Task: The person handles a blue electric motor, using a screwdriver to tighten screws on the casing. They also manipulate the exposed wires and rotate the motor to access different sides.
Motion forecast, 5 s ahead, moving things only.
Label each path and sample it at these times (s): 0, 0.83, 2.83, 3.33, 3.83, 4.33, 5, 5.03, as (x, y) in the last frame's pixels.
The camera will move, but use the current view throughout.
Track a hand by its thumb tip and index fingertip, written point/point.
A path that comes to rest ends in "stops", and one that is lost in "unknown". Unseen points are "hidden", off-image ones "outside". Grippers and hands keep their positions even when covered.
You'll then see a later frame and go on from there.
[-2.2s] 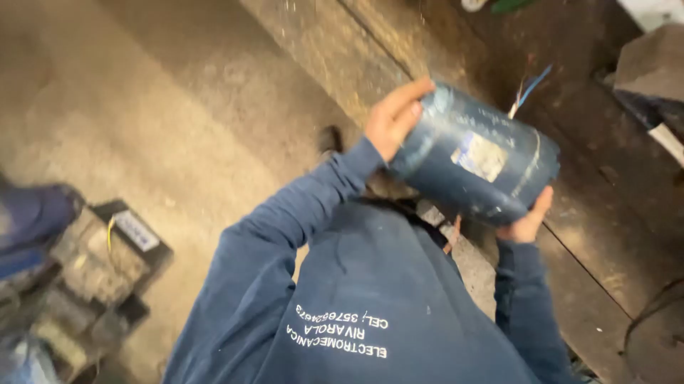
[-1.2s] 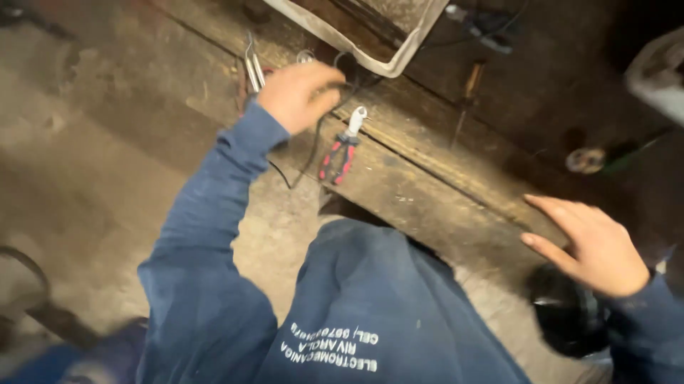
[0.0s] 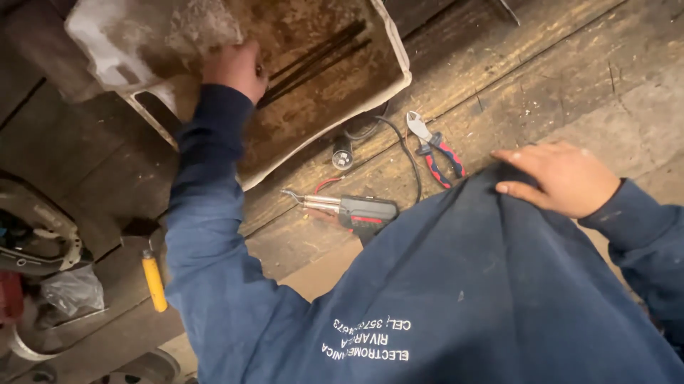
left hand: (258, 63)/(248, 54) (264, 69)/(244, 58) (252, 114)/(222, 109) outside outside outside outside outside
right hand: (502, 189)/(495, 151) (538, 209)/(538, 174) outside outside outside outside outside outside

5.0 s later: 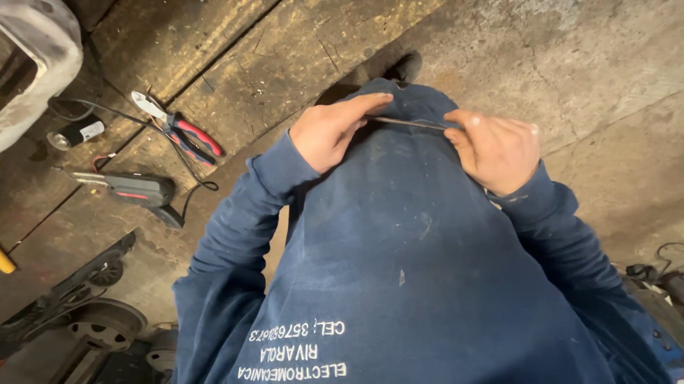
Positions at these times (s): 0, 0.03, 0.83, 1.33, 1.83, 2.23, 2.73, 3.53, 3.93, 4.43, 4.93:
long threaded metal rod: (433, 127) (433, 127) (432, 134) (429, 135) (441, 138) (440, 149) (436, 134) (485, 85) (576, 70) (661, 49) outside
small silver nut: hidden hidden hidden hidden (384, 125) (386, 144) (382, 117) (582, 76) (636, 64) hidden hidden
left hand: (357, 123)/(386, 95) (360, 125)/(387, 96) (355, 133)/(387, 86) (359, 130)/(392, 87) (375, 124)/(370, 104) (373, 115)/(372, 67) (353, 84)/(352, 53) (427, 102)/(426, 96) (493, 86)/(492, 78) (616, 44)/(613, 36) outside
right hand: (445, 129)/(453, 117) (442, 131)/(454, 119) (432, 139)/(446, 133) (429, 136)/(439, 136) (440, 137)/(449, 135) (445, 141)/(453, 139) (439, 136)/(448, 134) (525, 111)/(523, 48) outside outside outside

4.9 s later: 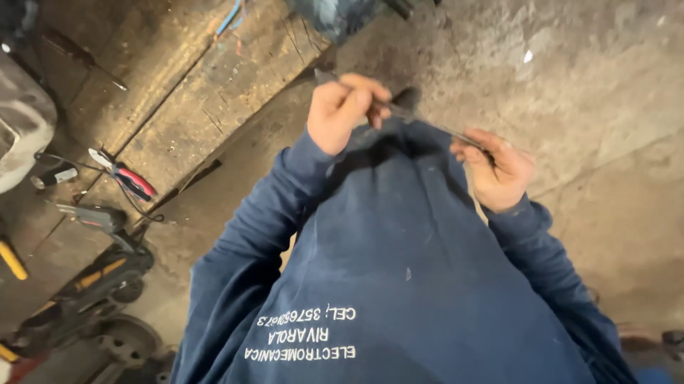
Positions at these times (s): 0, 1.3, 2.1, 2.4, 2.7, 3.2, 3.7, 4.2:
long threaded metal rod: (406, 114) (400, 97) (392, 67) (381, 56) (366, 41) (355, 32) (344, 23) (350, 23)
left hand: (371, 108)/(389, 101) (392, 90)/(403, 83) (371, 48)/(389, 40) (361, 40)/(383, 33) (361, 35)/(381, 27) (349, 47)/(366, 31) (260, 48)/(270, 31) outside
right hand: (467, 147)/(470, 134) (442, 145)/(447, 134) (443, 127)/(444, 122) (429, 111)/(430, 106) (396, 79)/(398, 71) (347, 41)/(348, 34) (338, 26)/(344, 27) (351, 30)/(361, 30)

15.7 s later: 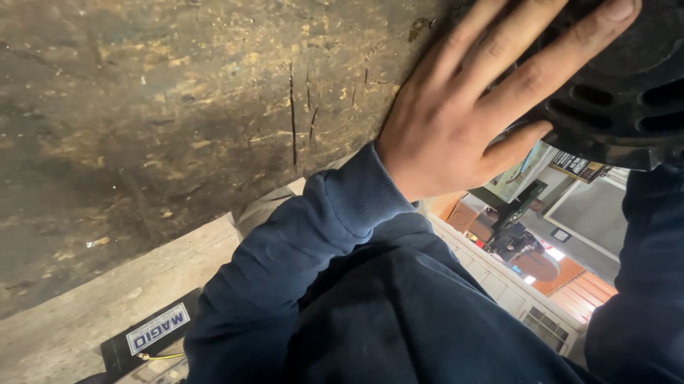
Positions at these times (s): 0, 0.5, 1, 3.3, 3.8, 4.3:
blue electric motor: (615, 75) (608, 67) (613, 52) hidden hidden outside
left hand: (517, 128)/(561, 52) (505, 117)/(551, 40) (531, 157)/(583, 86) unknown

